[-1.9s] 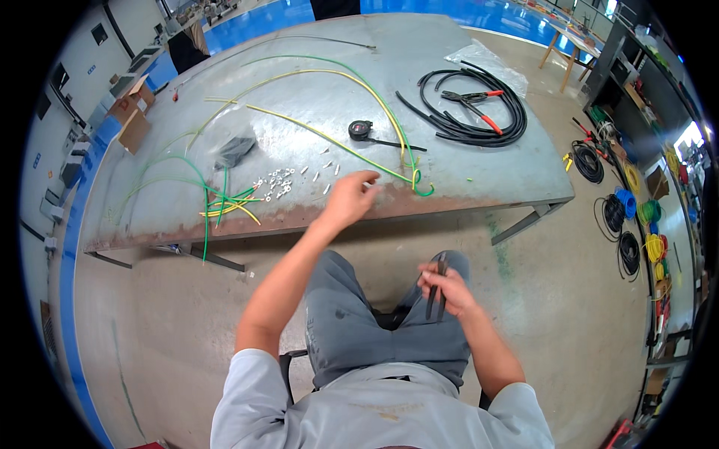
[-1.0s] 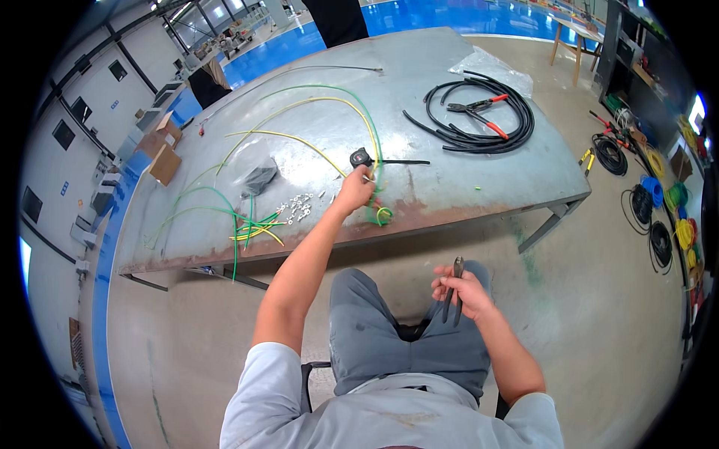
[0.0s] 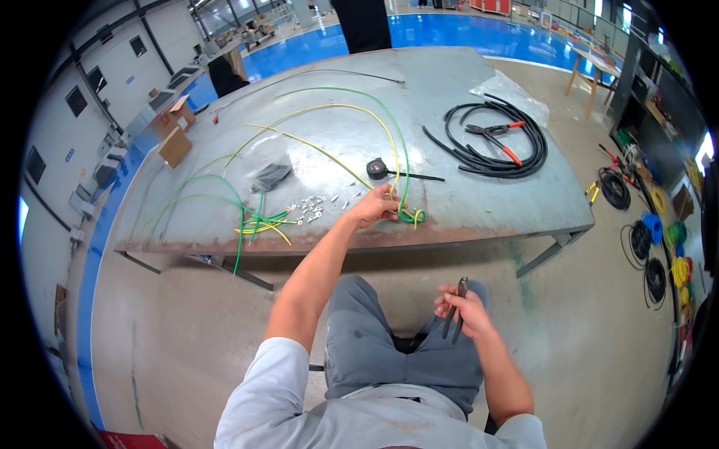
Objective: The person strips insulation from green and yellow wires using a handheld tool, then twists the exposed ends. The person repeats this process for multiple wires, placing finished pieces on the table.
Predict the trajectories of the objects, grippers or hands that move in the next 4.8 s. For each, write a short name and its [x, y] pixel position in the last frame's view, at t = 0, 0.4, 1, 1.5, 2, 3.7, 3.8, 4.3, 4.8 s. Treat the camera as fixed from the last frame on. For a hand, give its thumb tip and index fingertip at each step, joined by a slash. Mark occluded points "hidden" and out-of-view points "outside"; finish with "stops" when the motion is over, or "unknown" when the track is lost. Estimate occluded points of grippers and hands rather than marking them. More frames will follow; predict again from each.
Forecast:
dark metal cable cutters: [458, 306] [462, 306] [465, 305] [445, 296] [411, 298] [422, 310] [422, 312] [442, 314] [420, 301]
yellow-green wire, mostly yellow: [335, 106] [317, 107] [325, 109] [365, 198] [344, 212] [332, 236] [335, 236] [322, 231] [357, 220]
left hand: [400, 204]/[396, 197] [411, 200]/[409, 198] [408, 199]/[406, 199] [400, 274]/[408, 278] [398, 306]/[403, 307] [404, 322]/[404, 325] [406, 324]/[407, 326] [392, 307]/[404, 307] [400, 312]/[408, 315]
right hand: [448, 295]/[442, 289] [453, 294]/[446, 289] [456, 292]/[450, 286] [436, 299]/[437, 287] [420, 302]/[399, 269] [412, 299]/[422, 292] [410, 301]/[427, 298] [426, 309]/[426, 314] [430, 302]/[413, 273]

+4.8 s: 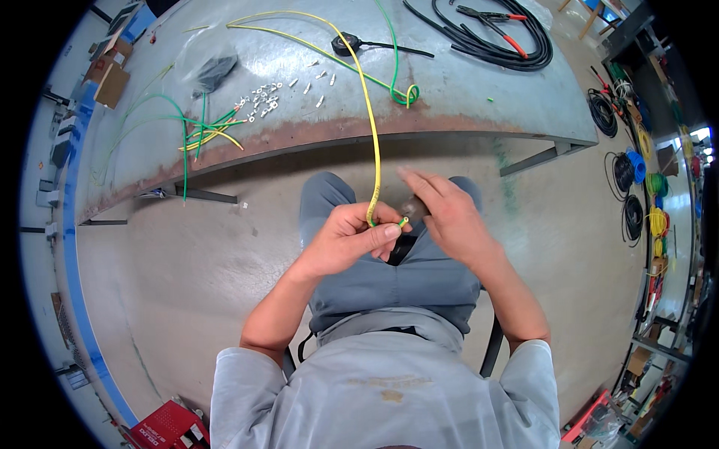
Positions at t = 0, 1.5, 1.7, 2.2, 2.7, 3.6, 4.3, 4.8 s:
dark metal cable cutters: [416, 209] [419, 215] [417, 217] [431, 219] [442, 250] [467, 202] [402, 225] [394, 206]
yellow-green wire, mostly yellow: [357, 64] [351, 96] [353, 97] [343, 46] [366, 59] [367, 73] [335, 34] [196, 25]
left hand: [395, 228]/[404, 231] [399, 234]/[399, 244] [403, 239]/[404, 244] [413, 225]/[408, 221] [418, 229]/[414, 227] [417, 242]/[416, 238] [348, 24]/[371, 25] unknown
right hand: [428, 209]/[406, 172] [415, 205]/[407, 180] [403, 207]/[408, 194] [422, 227]/[432, 211] [426, 251]/[431, 238] [457, 184]/[449, 194] [376, 230]/[389, 223] [385, 214]/[390, 200]

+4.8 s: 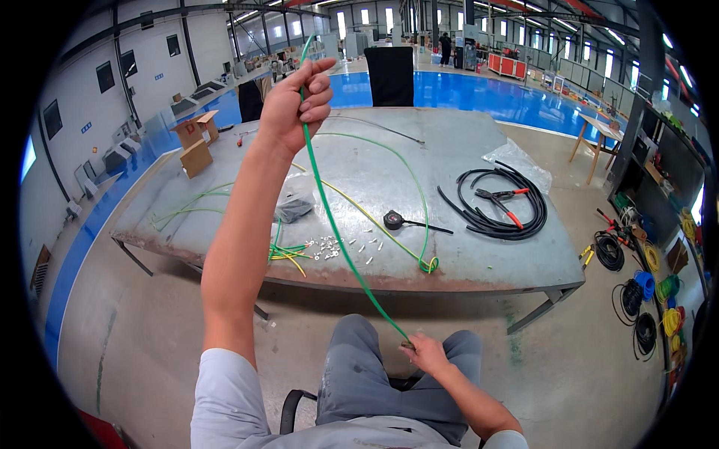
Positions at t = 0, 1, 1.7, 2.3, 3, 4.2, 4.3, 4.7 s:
dark metal cable cutters: [409, 346] [469, 324] [439, 350] [442, 343] [418, 350] [401, 364] [401, 364] [406, 368]
yellow-green wire, mostly yellow: [319, 185] [369, 334] [321, 347] [316, 383] [330, 403] [322, 364] stops
left hand: [305, 57]/[332, 62] [330, 343]/[326, 334] [388, 351]/[379, 346] [365, 333]/[375, 331] [384, 374]/[395, 371] [393, 370]/[399, 368] [392, 370]/[399, 368] [392, 378]/[400, 375]
right hand: [401, 351]/[407, 341] [477, 300]/[468, 305] [445, 323]/[430, 329] [432, 340]/[421, 336] [423, 361]/[411, 329] [407, 374]/[396, 340] [407, 374]/[396, 339] [402, 369]/[400, 355]

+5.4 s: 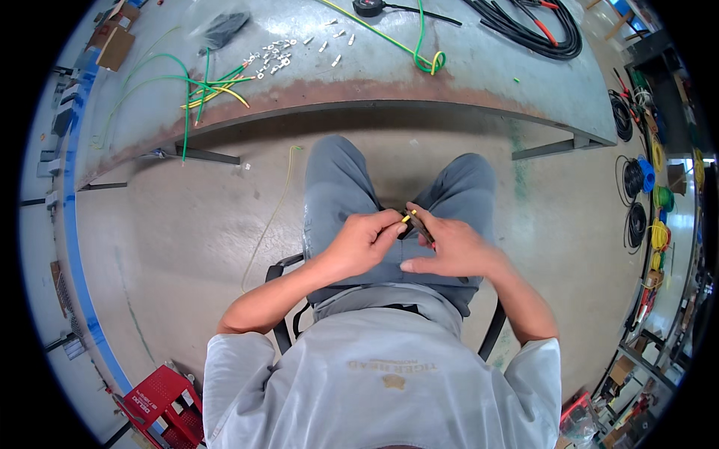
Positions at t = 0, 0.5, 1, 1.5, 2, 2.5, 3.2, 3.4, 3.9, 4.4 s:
dark metal cable cutters: [422, 229] [425, 236] [417, 210] [476, 180] [450, 193] [467, 169] [249, 159] [288, 149] [442, 201] [442, 185]
yellow-green wire, mostly yellow: [249, 269] [289, 255] [308, 242] [297, 238] [360, 225] [212, 212] [159, 38] [181, 41] [175, 39] [175, 39]
left hand: [402, 226]/[401, 228] [400, 223]/[397, 222] [408, 249]/[408, 268] [392, 222]/[391, 239] [383, 237]/[380, 232] [195, 220]/[197, 218] [147, 7]/[131, 25] [217, 55]/[201, 56] [415, 72]/[406, 59] [402, 72]/[394, 64]
right hand: [407, 263]/[411, 214] [422, 252]/[416, 235] [395, 215]/[406, 209] [470, 178]/[467, 160] [423, 185]/[419, 187] [464, 127]/[456, 131] [226, 140]/[224, 150] [260, 138]/[258, 144] [432, 193]/[422, 186] [433, 178]/[421, 169]

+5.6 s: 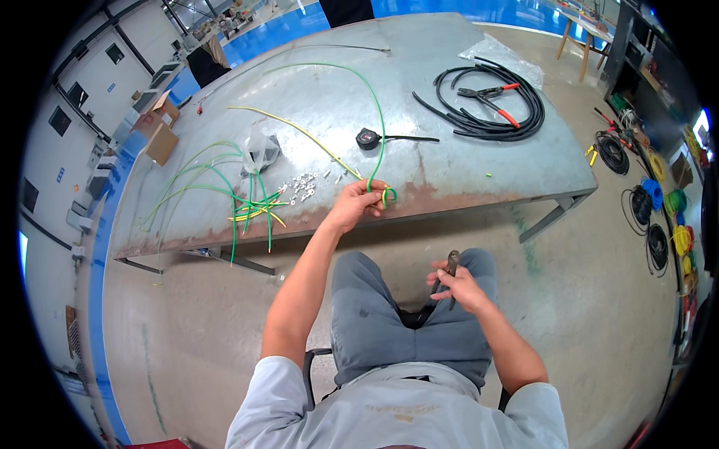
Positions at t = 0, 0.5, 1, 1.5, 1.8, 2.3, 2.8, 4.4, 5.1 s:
dark metal cable cutters: [448, 276] [422, 187] [464, 236] [447, 266] [440, 270] [438, 279] [437, 281] [441, 280] [445, 269]
yellow-green wire, mostly green: [364, 81] [360, 76] [358, 93] [396, 148] [399, 159] [402, 174] [401, 180] [402, 186] [396, 164]
left hand: [381, 194]/[387, 189] [392, 190]/[397, 188] [374, 199]/[385, 200] [426, 270]/[434, 272] [426, 281]/[433, 282] [425, 288]/[426, 291] [427, 288]/[426, 290] [426, 287]/[425, 295] [413, 281]/[423, 285]
right hand: [439, 271]/[433, 265] [403, 193]/[401, 189] [452, 227]/[445, 226] [445, 272]/[442, 254] [449, 280]/[437, 239] [449, 287]/[436, 240] [446, 290]/[434, 243] [430, 284]/[435, 270] [434, 273]/[432, 264]

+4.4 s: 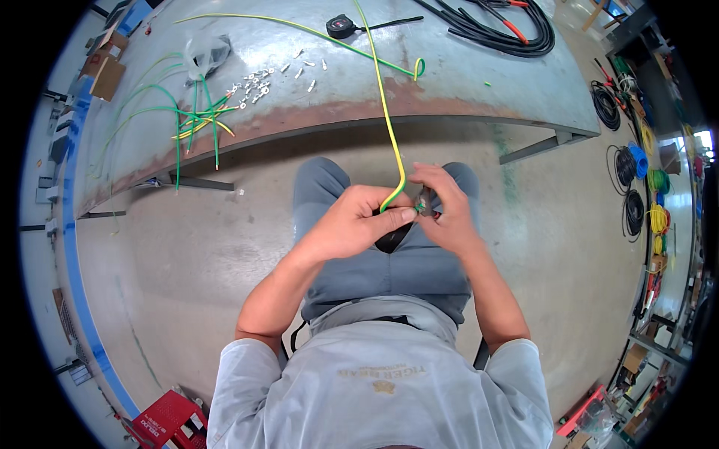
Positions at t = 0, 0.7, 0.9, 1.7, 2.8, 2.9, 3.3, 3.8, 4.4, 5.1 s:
dark metal cable cutters: [426, 201] [431, 187] [416, 190] [407, 202] [421, 203] [426, 197] [415, 224] [413, 196] [414, 202] [440, 179]
yellow-green wire, mostly green: [380, 81] [384, 52] [383, 47] [371, 69] [375, 77] [384, 75] [362, 49] [355, 21] [351, 28] [354, 40]
left hand: [410, 212]/[408, 222] [394, 204]/[406, 209] [399, 210]/[409, 216] [397, 220]/[393, 239] [403, 211]/[403, 220] [403, 205]/[401, 207] [395, 204]/[395, 202] [399, 196]/[394, 197] [401, 201]/[398, 200] [389, 200]/[401, 204]
right hand: [412, 204]/[419, 189] [418, 192]/[415, 180] [416, 202]/[405, 169] [412, 201]/[388, 159] [414, 197]/[422, 189] [418, 204]/[427, 193] [399, 240]/[416, 214] [412, 207]/[421, 200] [414, 214]/[409, 199] [427, 155]/[413, 165]

